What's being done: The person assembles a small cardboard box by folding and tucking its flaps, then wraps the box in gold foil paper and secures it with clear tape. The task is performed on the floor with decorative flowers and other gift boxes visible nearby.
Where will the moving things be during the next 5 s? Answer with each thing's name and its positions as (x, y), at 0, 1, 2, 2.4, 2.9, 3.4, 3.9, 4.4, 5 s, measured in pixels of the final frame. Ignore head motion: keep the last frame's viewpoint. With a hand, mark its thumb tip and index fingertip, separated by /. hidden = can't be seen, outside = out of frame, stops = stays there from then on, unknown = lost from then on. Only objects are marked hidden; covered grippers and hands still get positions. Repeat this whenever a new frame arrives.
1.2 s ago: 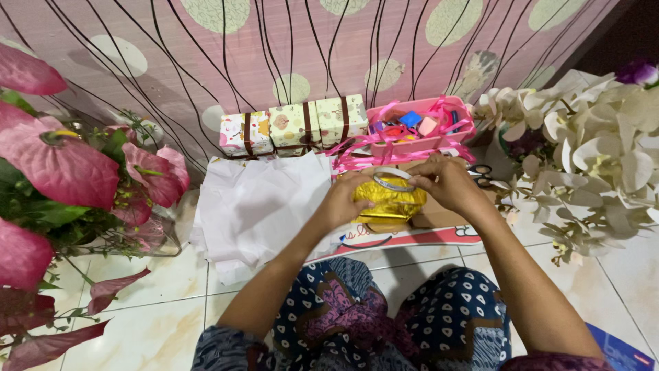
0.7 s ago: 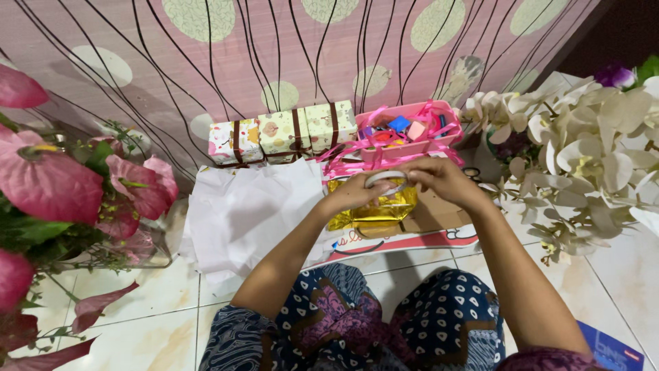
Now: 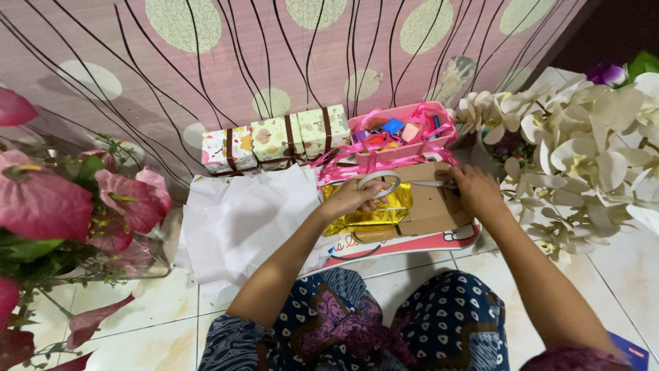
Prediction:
gold foil-wrapped box: (371, 207) (371, 207) (371, 207) (371, 207) (371, 207) (371, 207) (371, 207) (357, 212) (360, 214)
clear tape roll: (378, 184) (383, 188) (339, 177) (324, 179) (326, 158) (324, 160) (327, 170) stops
black-handled scissors: (440, 184) (395, 237) (422, 213) stops
left hand: (379, 186)/(388, 185) (384, 186)/(390, 188) (347, 177)/(363, 175) (333, 181)/(348, 176) (327, 165)/(320, 149) (324, 172)/(323, 162) (320, 169)/(313, 157) (351, 229)/(345, 234) (350, 232)/(339, 238)
right hand: (460, 188)/(454, 173) (405, 256)/(406, 211) (370, 199)/(373, 190) (363, 190)/(363, 187) (365, 154)/(367, 154) (360, 152)/(363, 153) (373, 147)/(377, 147) (382, 204)/(377, 188) (373, 225)/(380, 199)

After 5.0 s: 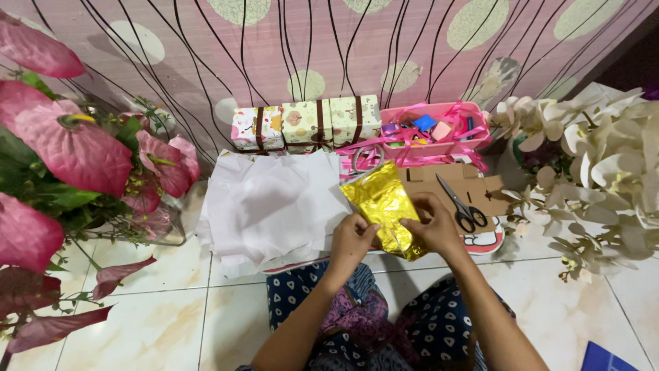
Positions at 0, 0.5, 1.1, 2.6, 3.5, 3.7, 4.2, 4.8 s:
gold foil-wrapped box: (386, 209) (409, 212) (411, 216) (406, 207) (411, 207) stops
left hand: (378, 226)/(365, 230) (400, 226)/(380, 202) (400, 234)/(367, 200) (394, 225)/(379, 197) (402, 231)/(395, 201) (404, 232)/(397, 205) (402, 228)/(396, 204) (408, 229)/(405, 202)
right hand: (401, 222)/(411, 197) (409, 229)/(440, 196) (429, 230)/(450, 207) (401, 226)/(403, 203) (408, 221)/(426, 205) (407, 222)/(428, 205) (447, 206)/(451, 193) (438, 207)/(436, 194)

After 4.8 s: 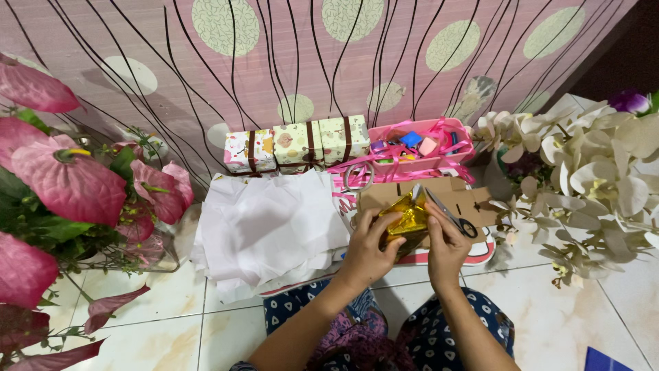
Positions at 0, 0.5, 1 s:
gold foil-wrapped box: (407, 222) (403, 234) (402, 239)
right hand: (431, 218)/(429, 205) (418, 220)/(414, 218) (417, 225)/(414, 219)

